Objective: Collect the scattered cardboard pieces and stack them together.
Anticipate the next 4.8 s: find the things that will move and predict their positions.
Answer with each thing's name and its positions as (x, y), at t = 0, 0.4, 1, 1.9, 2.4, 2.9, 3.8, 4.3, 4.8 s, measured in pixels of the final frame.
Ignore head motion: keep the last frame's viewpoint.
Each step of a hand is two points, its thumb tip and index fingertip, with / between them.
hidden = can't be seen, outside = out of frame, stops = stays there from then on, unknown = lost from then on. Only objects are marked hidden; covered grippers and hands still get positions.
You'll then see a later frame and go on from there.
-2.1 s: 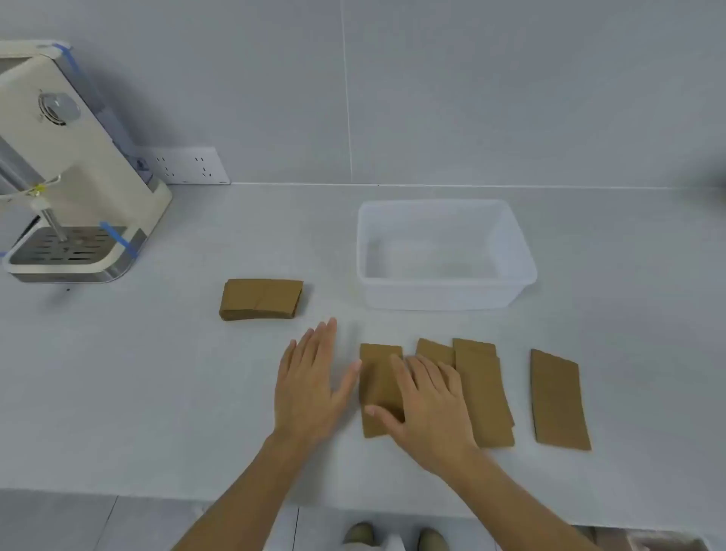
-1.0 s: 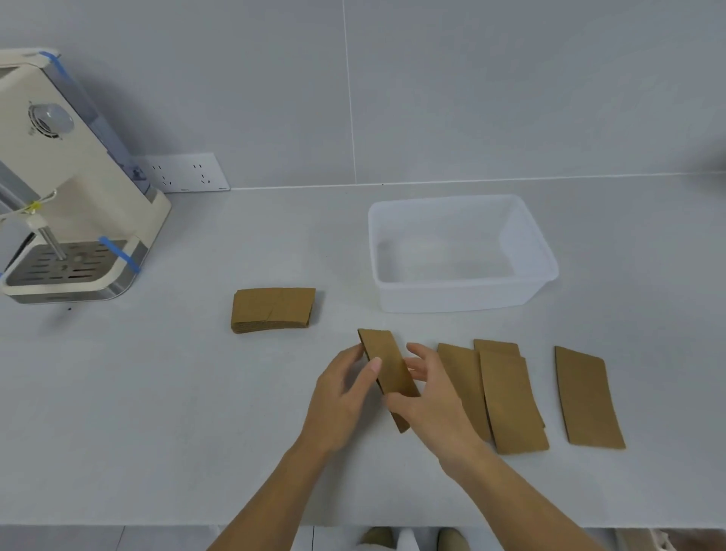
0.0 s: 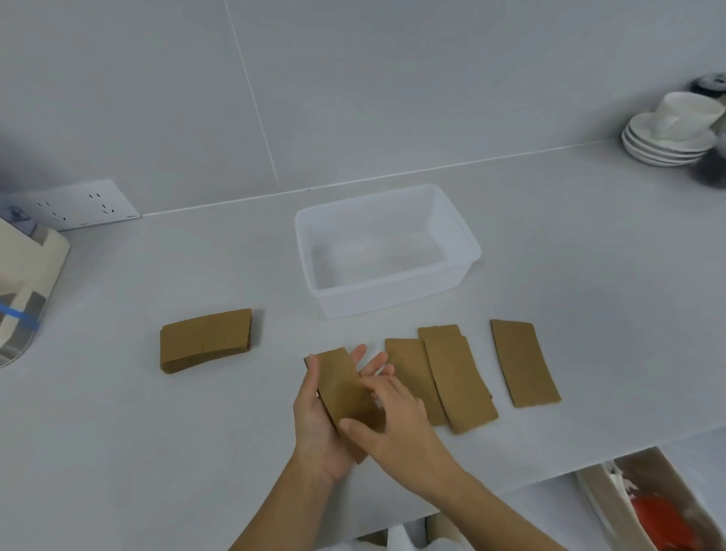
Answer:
brown cardboard sleeve: (459, 383) (452, 368) (459, 368) (305, 389) (296, 402) (314, 405) (328, 401) hidden hidden
brown cardboard sleeve: (413, 377) (413, 377) (413, 377) (413, 377) (413, 377) (413, 377) (376, 345) (322, 384) (334, 398)
left hand: (315, 351)/(370, 347) (330, 350)/(374, 346) (330, 350)/(367, 344) (292, 360)/(335, 345) (297, 364)/(323, 354) (304, 359)/(331, 350) (314, 355)/(346, 344) (306, 352)/(353, 346) (338, 360)/(359, 347)
right hand: (339, 416)/(346, 377) (420, 374)/(462, 336) (448, 374)/(473, 337) (295, 401)/(305, 353) (282, 411)/(293, 377) (373, 366)/(419, 319) (366, 352)/(381, 324) (313, 396)/(321, 360) (325, 412)/(326, 378)

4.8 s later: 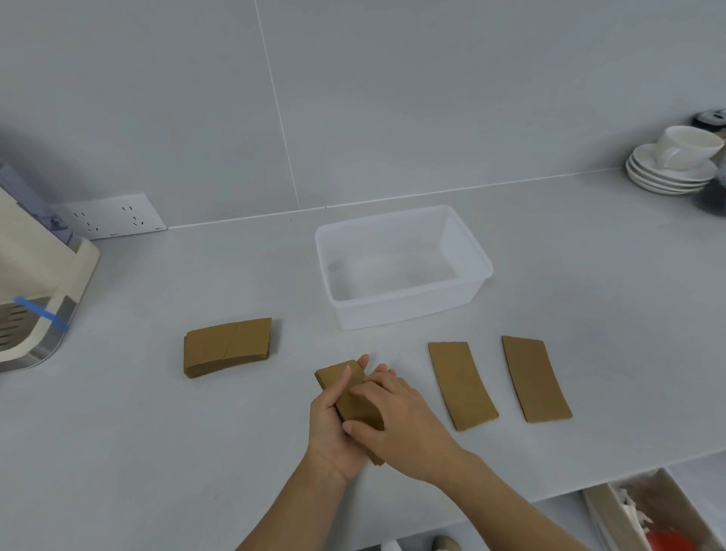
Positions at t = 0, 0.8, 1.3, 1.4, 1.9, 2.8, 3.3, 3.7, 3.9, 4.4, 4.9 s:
brown cardboard sleeve: (354, 403) (373, 403) (368, 403) (368, 403) hidden hidden hidden hidden hidden hidden hidden
brown cardboard sleeve: (462, 384) (457, 372) (415, 361) (401, 357) (366, 395) (436, 406) (473, 412) (466, 401) (452, 392) hidden hidden
brown cardboard sleeve: (535, 379) (535, 379) (535, 379) (535, 379) (535, 379) (525, 360) (527, 377) (507, 367) (479, 352) (414, 377) (405, 395)
left hand: (357, 368)/(377, 357) (368, 360)/(386, 355) (356, 356)/(380, 352) (354, 354)/(380, 351) (352, 360)/(381, 351) (426, 362)/(438, 357) (460, 369)/(471, 366) (453, 358)/(461, 355) (439, 348)/(447, 342) (405, 346)/(432, 345) (411, 364)/(417, 352)
right hand: (345, 417)/(345, 386) (441, 384)/(469, 356) (406, 372)/(423, 348) (394, 369)/(408, 345) (360, 406)/(368, 379) (503, 358)/(531, 336) (517, 392)/(557, 365) (511, 384)/(528, 363) (483, 372)/(497, 348) (423, 402)/(424, 370) (417, 421)/(418, 396)

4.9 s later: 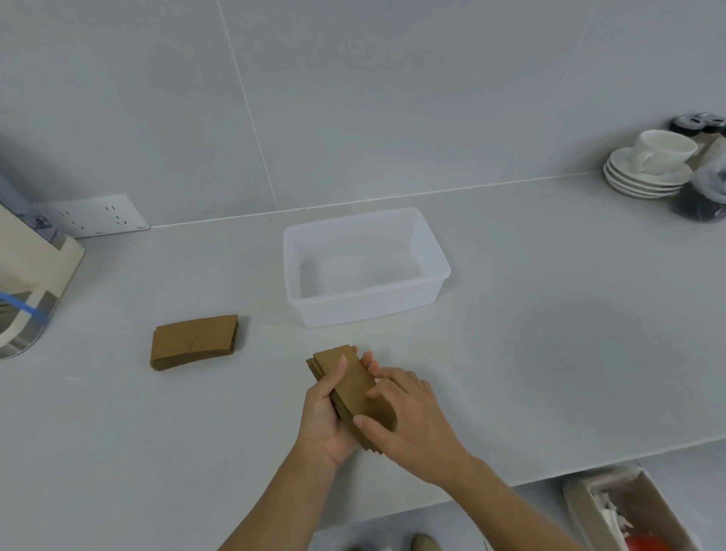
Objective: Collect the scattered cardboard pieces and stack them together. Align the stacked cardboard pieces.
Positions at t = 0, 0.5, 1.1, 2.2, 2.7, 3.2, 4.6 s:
brown cardboard sleeve: (354, 391) (345, 414) (324, 442) (238, 350) (199, 347) (170, 312) (183, 330)
left hand: (353, 360)/(366, 349) (353, 374)/(371, 369) (345, 405)/(371, 403) (220, 370)/(234, 347) (178, 366)/(190, 346) (143, 316)/(137, 307) (173, 337)/(157, 336)
right hand: (355, 414)/(363, 392) (364, 368)/(360, 350) (332, 390)/(321, 370) (275, 329)/(273, 321) (243, 330)/(240, 323) (218, 306)/(229, 309) (200, 331)/(229, 321)

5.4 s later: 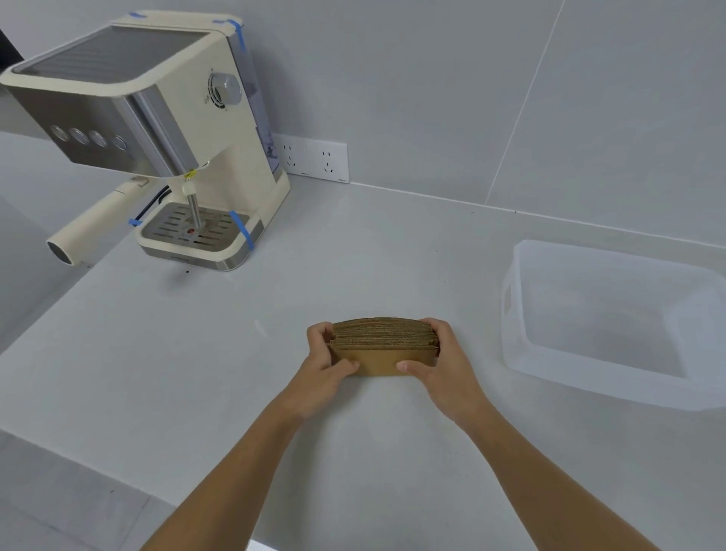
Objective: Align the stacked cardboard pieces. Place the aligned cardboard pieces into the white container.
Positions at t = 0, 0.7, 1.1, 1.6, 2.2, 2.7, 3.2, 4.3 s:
stack of brown cardboard sleeves: (383, 347) (383, 359) (383, 376) (385, 389) (376, 396) (384, 394) (383, 387) (672, 226)
left hand: (354, 356)/(342, 331) (351, 336)/(361, 324) (342, 346)/(354, 362) (346, 360)/(356, 370) (364, 419)/(353, 377) (361, 416)/(351, 381) (362, 406)/(351, 373) (608, 228)/(588, 184)
right hand: (395, 362)/(411, 324) (413, 333)/(407, 331) (414, 348)/(401, 356) (418, 364)/(406, 373) (418, 360)/(409, 377) (400, 398)/(403, 369) (413, 395)/(421, 360) (700, 234)/outside

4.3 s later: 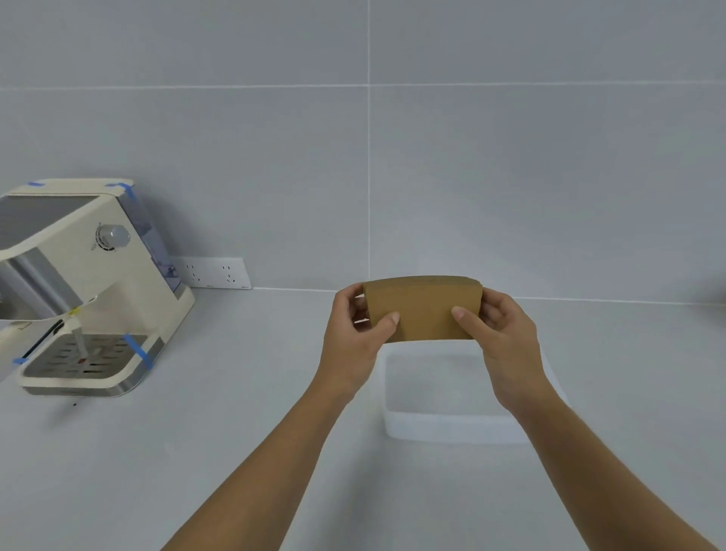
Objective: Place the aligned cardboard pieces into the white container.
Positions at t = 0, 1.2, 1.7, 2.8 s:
stack of brown cardboard sleeves: (423, 308) (458, 352) (453, 356) (453, 357)
left hand: (397, 312)/(375, 284) (437, 350)/(429, 354) (430, 355)/(421, 362) (433, 332)/(402, 326)
right hand: (453, 307)/(466, 285) (477, 352)/(483, 357) (475, 352)/(472, 356) (481, 330)/(487, 328)

